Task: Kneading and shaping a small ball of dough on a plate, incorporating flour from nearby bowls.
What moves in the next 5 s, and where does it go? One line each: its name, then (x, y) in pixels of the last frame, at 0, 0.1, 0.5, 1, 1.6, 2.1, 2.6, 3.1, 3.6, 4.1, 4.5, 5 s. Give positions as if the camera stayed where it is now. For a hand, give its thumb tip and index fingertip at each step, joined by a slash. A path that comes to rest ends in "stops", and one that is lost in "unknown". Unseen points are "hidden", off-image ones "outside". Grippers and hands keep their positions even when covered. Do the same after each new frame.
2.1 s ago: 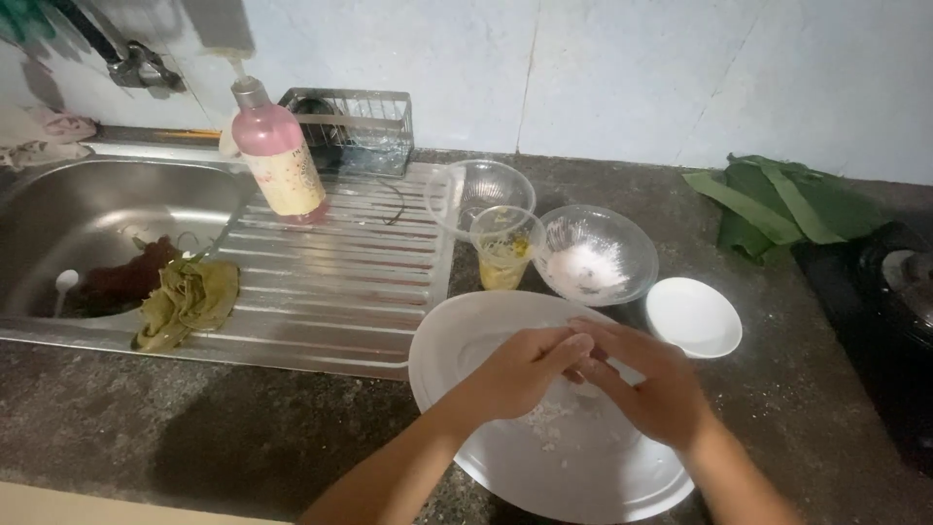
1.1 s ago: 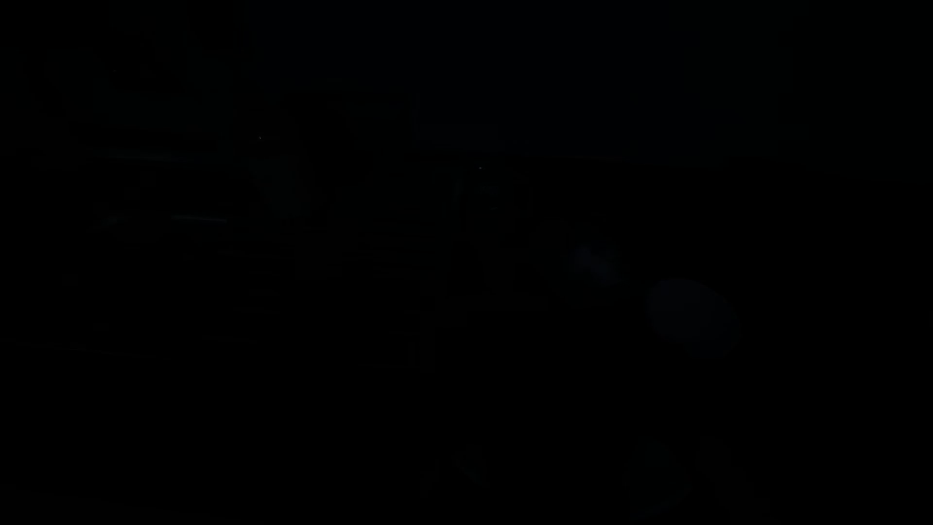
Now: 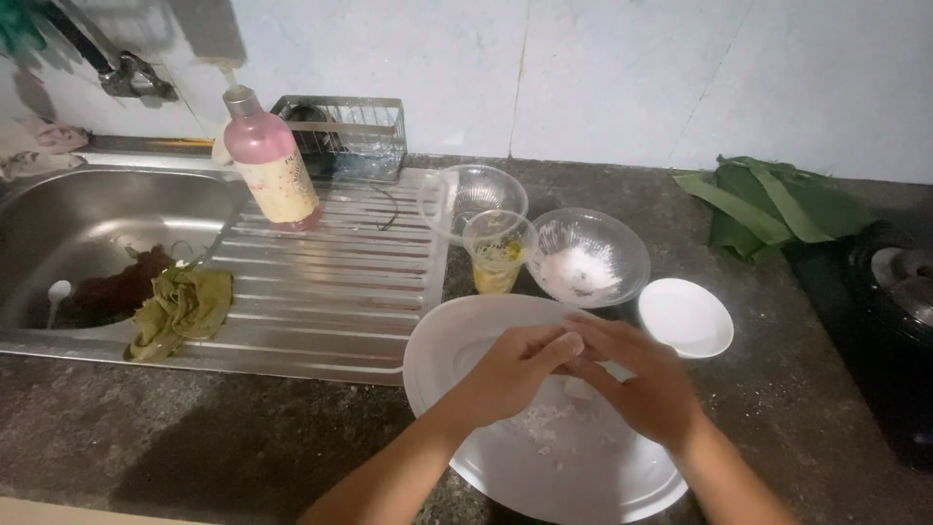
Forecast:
small white dough ball: (573, 343) (573, 343) (559, 331) (541, 317) (562, 331) (564, 333) (566, 338) (559, 327) (534, 316) (567, 331) hidden hidden
larger irregular dough lump: (579, 388) (579, 388) (579, 388) (579, 388) (579, 388) (579, 388) (579, 388) (579, 388) (585, 379) (594, 368) (597, 370) (586, 369)
left hand: (578, 338)/(599, 357) (579, 337)/(601, 353) (554, 317)/(571, 316) (546, 308)/(563, 328) (559, 322)/(597, 333) (568, 324)/(591, 338) (587, 323)/(595, 350) (571, 320)/(582, 324) (548, 315)/(545, 323) (559, 350)/(574, 339) (573, 424)/(578, 412) (586, 449)/(558, 442)
right hand: (573, 364)/(567, 322) (577, 364)/(570, 322) (638, 354)/(653, 305) (644, 322)/(651, 304) (570, 354)/(564, 323) (567, 347)/(564, 314) (564, 352)/(558, 319) (575, 349)/(566, 313) (581, 384)/(576, 372) (595, 376)/(588, 366) (602, 383)/(586, 363) (596, 377)/(587, 364)

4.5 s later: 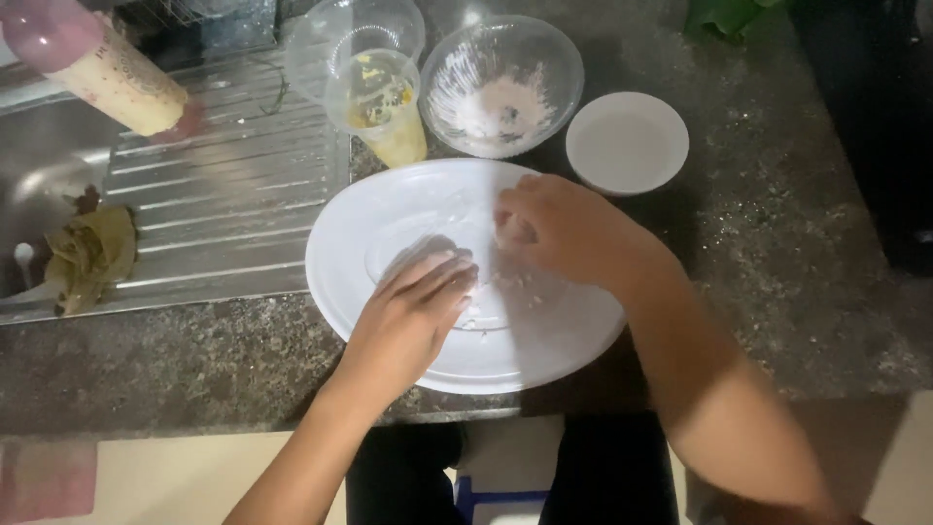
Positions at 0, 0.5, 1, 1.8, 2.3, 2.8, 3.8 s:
small white dough ball: hidden hidden hidden hidden (460, 194) (441, 185) (442, 188)
left hand: (468, 298)/(478, 283) (491, 319)/(471, 313) (493, 343)/(475, 287) (482, 307)/(487, 283) (457, 197)/(438, 232) (439, 185)/(428, 225) (439, 182)/(437, 226)
right hand: (512, 244)/(497, 224) (510, 237)/(503, 223) (494, 241)/(476, 224) (492, 240)/(483, 234) (467, 302)/(477, 298) (451, 289)/(441, 280) (447, 317)/(448, 300)

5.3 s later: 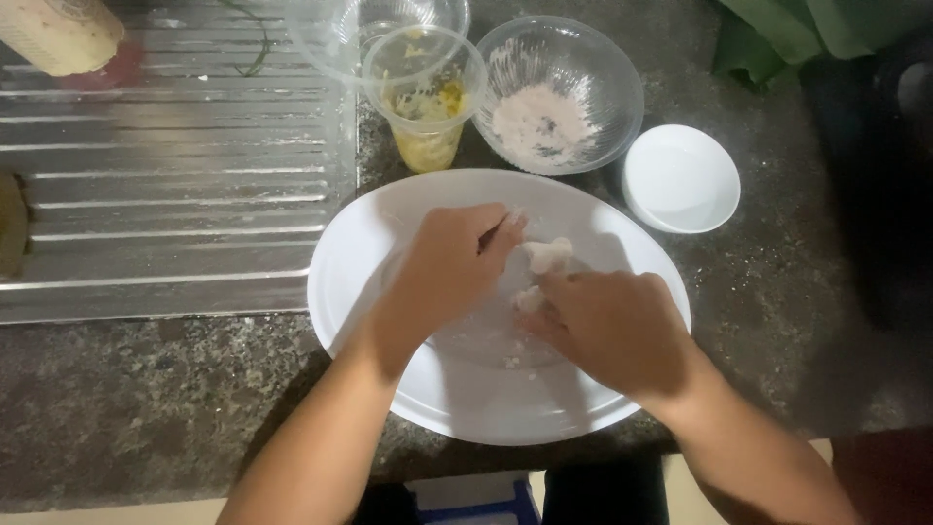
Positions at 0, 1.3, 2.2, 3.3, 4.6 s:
small white dough ball: (515, 222) (521, 215) (571, 231) (551, 226) (571, 220)
left hand: (516, 217)/(499, 260) (526, 208)/(526, 242) (546, 254)/(577, 213) (561, 246)/(574, 194) (565, 244)/(595, 185)
right hand: (521, 312)/(558, 304) (552, 247)/(570, 302) (570, 220)/(565, 287) (587, 199)/(515, 212) (567, 218)/(532, 222)

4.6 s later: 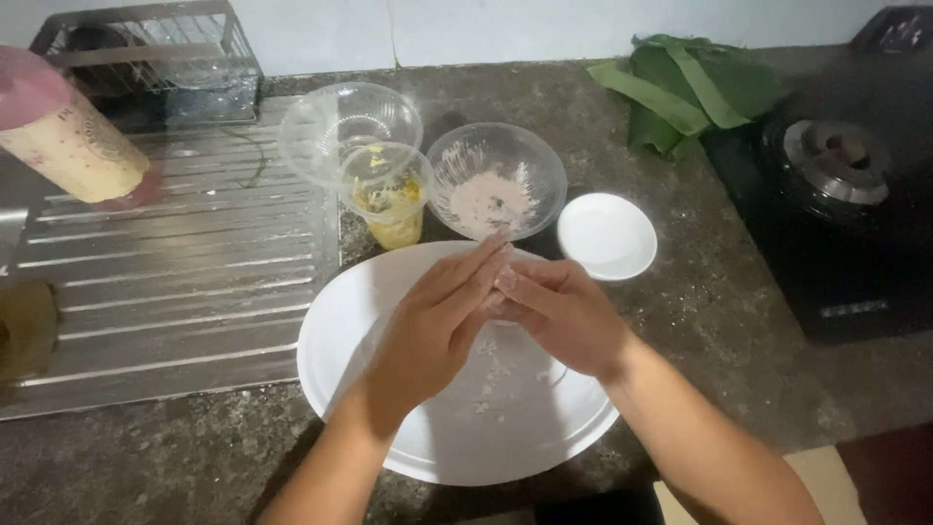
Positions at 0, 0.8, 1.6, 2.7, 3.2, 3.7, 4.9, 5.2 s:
small white dough ball: (500, 280) (496, 292) hidden (495, 289) (484, 281) (473, 273) (452, 285) (462, 305)
larger irregular dough lump: hidden hidden hidden hidden hidden (501, 312) (508, 301) (526, 276)
left hand: (497, 299)/(513, 252) (480, 300)/(501, 260) (482, 301)/(496, 254) (491, 309)/(501, 271) (488, 307)/(504, 260) (481, 284)/(485, 253) (464, 291)/(467, 284) (465, 311)/(455, 318)
right hand: (498, 278)/(470, 284) (510, 262)/(463, 274) (515, 266)/(482, 285) (494, 291)/(457, 300) (506, 276)/(467, 312) (518, 275)/(512, 295) (508, 312)/(500, 304) (539, 254)/(525, 293)

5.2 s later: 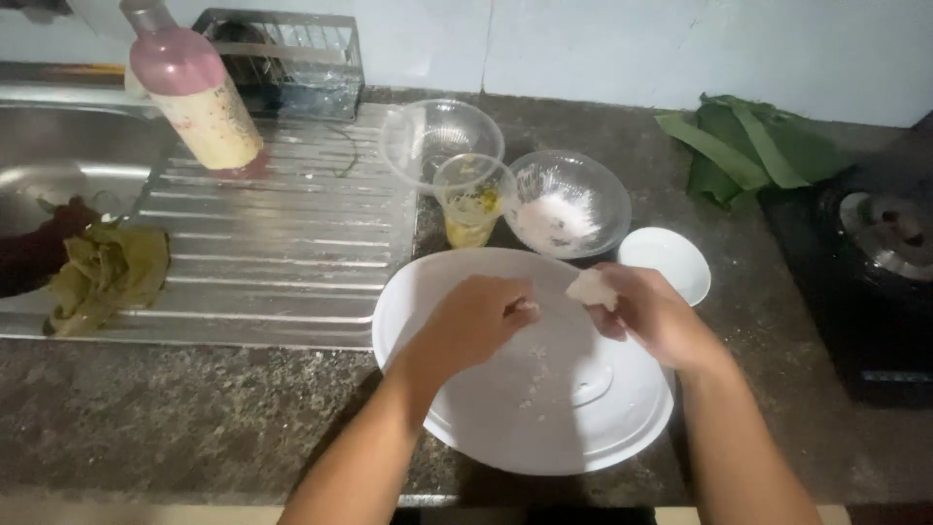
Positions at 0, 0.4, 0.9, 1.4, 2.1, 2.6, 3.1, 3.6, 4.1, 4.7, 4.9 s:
small white dough ball: (528, 308) (541, 320) hidden hidden hidden (552, 328) stops
larger irregular dough lump: (592, 290) (589, 289) (567, 300) (570, 300) (568, 344) stops
small white dough piece: hidden hidden hidden (558, 295) (533, 276) (541, 270) (570, 293) (570, 287) (567, 286) (559, 292) (558, 291)
left hand: (529, 315)/(518, 320) (537, 323)/(539, 328) (567, 315)/(563, 292) (564, 305)/(557, 319) (534, 275)/(548, 273) (527, 256)/(548, 261) (590, 288)/(588, 281) (587, 288)/(580, 273) (564, 281)/(577, 275) (572, 296)/(557, 301) (563, 292)/(554, 302)
right hand: (605, 272)/(587, 306) (603, 268)/(574, 265) (588, 286)/(558, 285) (579, 293)/(551, 274) (565, 354)/(550, 333) (607, 275)/(590, 273) (581, 293)/(583, 281) (580, 298)/(578, 279) (566, 302)/(563, 265) (559, 303)/(551, 287) (559, 303)/(553, 287)

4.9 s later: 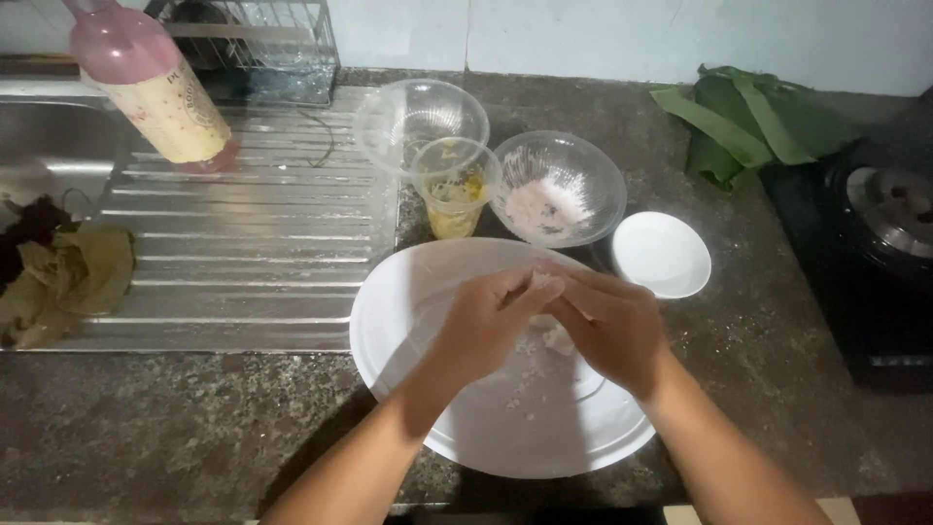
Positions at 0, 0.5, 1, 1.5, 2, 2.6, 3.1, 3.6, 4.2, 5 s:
small white dough piece: (544, 283) (554, 292) (544, 284) (547, 292) (553, 182) (531, 202) (553, 173) (542, 193) stops
left hand: (548, 284)/(541, 293) (556, 289)/(559, 320) (553, 268)/(569, 303) (551, 281)/(547, 321) (506, 242)/(522, 257) (505, 248)/(520, 258) (503, 249)/(521, 262) (507, 251)/(520, 260) (521, 259)/(528, 252) (521, 259)/(528, 251)
right hand: (544, 296)/(538, 279) (558, 314)/(544, 270) (556, 298)/(544, 273) (553, 309)/(539, 277) (549, 188)/(545, 171) (526, 219)/(528, 216) (541, 179)/(544, 181) (546, 196)/(555, 202) (518, 207)/(515, 197) (525, 208)/(525, 204)

